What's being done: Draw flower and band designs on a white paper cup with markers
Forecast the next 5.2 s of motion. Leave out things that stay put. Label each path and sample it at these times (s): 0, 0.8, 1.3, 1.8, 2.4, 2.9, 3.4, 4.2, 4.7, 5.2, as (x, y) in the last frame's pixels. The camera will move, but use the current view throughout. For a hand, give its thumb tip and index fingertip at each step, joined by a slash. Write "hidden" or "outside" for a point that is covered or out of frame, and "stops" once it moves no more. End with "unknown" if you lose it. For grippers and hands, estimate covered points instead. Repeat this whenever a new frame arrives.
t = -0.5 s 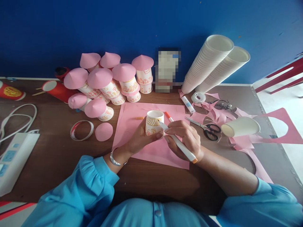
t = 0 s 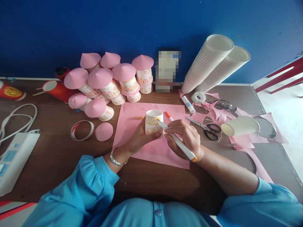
white marker with orange end: (178, 140) (179, 143) (176, 142) (176, 140) (176, 139) (175, 146) (174, 144) (174, 142) (175, 142) (172, 148)
right hand: (166, 132)/(165, 133) (167, 135)/(165, 135) (165, 134)/(163, 134) (165, 134)/(162, 134) (167, 132)/(163, 133) (165, 137)/(162, 137) (164, 135)/(162, 136) (165, 133)/(162, 134) (166, 134)/(163, 136) (162, 139)/(160, 140)

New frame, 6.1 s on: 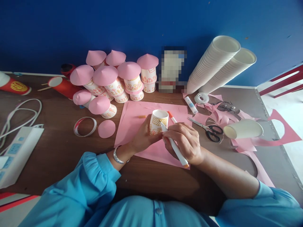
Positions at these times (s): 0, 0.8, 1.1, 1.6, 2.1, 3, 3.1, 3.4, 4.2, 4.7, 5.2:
right hand: (165, 135)/(162, 135) (166, 134)/(163, 135) (166, 136)/(164, 138) (164, 136)/(162, 137) (164, 135)/(162, 136) (165, 135)/(163, 136) (165, 135)/(162, 137) (166, 135)/(162, 137) (166, 142)/(162, 144) (166, 137)/(164, 138) (165, 135)/(163, 135)

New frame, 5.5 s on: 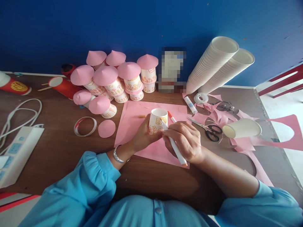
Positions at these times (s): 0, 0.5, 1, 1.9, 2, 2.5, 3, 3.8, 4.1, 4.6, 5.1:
white paper cup with drawn designs: (158, 121) (157, 120) (156, 119) (159, 122) (159, 122) (158, 121) (156, 120) (156, 122) (157, 126) (152, 134) (147, 123)
white marker with orange end: (174, 144) (174, 143) (173, 144) (173, 145) (173, 144) (172, 145) (172, 144) (183, 148) (180, 163) (170, 170) (163, 152)
left hand: (168, 133)/(159, 122) (167, 132)/(158, 121) (166, 130)/(160, 121) (169, 134)/(161, 121) (169, 134)/(161, 122) (167, 132)/(158, 122) (167, 130)/(158, 122) (166, 132)/(159, 118) (170, 140)/(160, 121) (162, 148)/(152, 131) (158, 135)/(147, 122)
right hand: (165, 134)/(163, 134) (166, 134)/(163, 135) (166, 133)/(163, 135) (164, 136)/(162, 136) (164, 135)/(161, 136) (165, 134)/(162, 136) (165, 134)/(162, 136) (171, 143)/(172, 136) (170, 152)/(169, 153) (160, 161)/(158, 162) (155, 145)/(151, 146)

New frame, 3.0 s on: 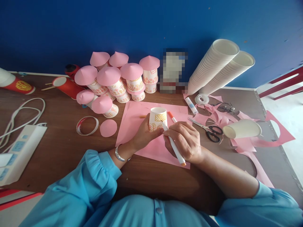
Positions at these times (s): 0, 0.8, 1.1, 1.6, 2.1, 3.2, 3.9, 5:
white paper cup with drawn designs: (158, 120) (157, 122) (159, 126) (154, 133) (149, 123) stops
white marker with orange end: (173, 144) (184, 147) (181, 162) (171, 169) (165, 151) (164, 149) (163, 148) (162, 152)
left hand: (168, 130)/(159, 122) (167, 132)/(160, 118) (171, 139)/(162, 121) (163, 147)/(153, 131) (159, 135)/(149, 122) stops
right hand: (167, 134)/(163, 136) (172, 142)/(173, 136) (171, 151)/(171, 152) (162, 160)/(160, 161) (157, 144)/(153, 145) (157, 142)/(153, 142) (157, 141)/(152, 142) (155, 144)/(152, 146)

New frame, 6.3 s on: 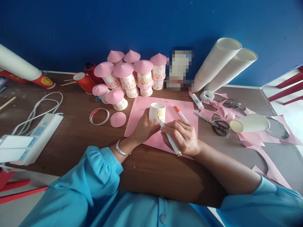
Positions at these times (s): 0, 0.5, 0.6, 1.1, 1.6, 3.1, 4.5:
white marker with orange end: (169, 137) (169, 135) (169, 135) (168, 135) (180, 126) (178, 137) (177, 136)
left hand: (165, 125)/(156, 113) (165, 125)/(156, 114) (165, 124)/(156, 114) (164, 123)/(156, 113) (164, 120)/(157, 112) (158, 123)/(162, 118) (159, 124)/(162, 120)
right hand: (163, 131)/(160, 131) (163, 128)/(161, 130) (163, 129)/(160, 130) (164, 130)/(159, 129) (169, 128)/(168, 118) (167, 133)/(164, 126) (168, 130)/(163, 125)

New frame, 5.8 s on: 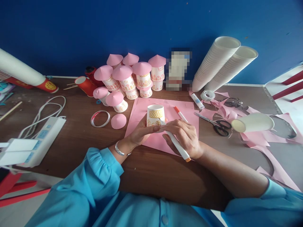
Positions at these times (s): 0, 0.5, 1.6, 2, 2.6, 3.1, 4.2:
white marker with orange end: (174, 140) (176, 139) (174, 143) (174, 142) (176, 141) (173, 144) (180, 120)
left hand: (161, 126)/(161, 121) (161, 126)/(163, 122) (164, 128)/(161, 120) (163, 127)/(162, 120) (163, 126)/(162, 119) (161, 125)/(160, 116) (150, 123)/(161, 115)
right hand: (163, 135)/(159, 126) (166, 132)/(161, 126) (162, 136)/(158, 129) (164, 135)/(158, 127) (165, 135)/(161, 128) (163, 137)/(156, 131) (159, 134)/(171, 108)

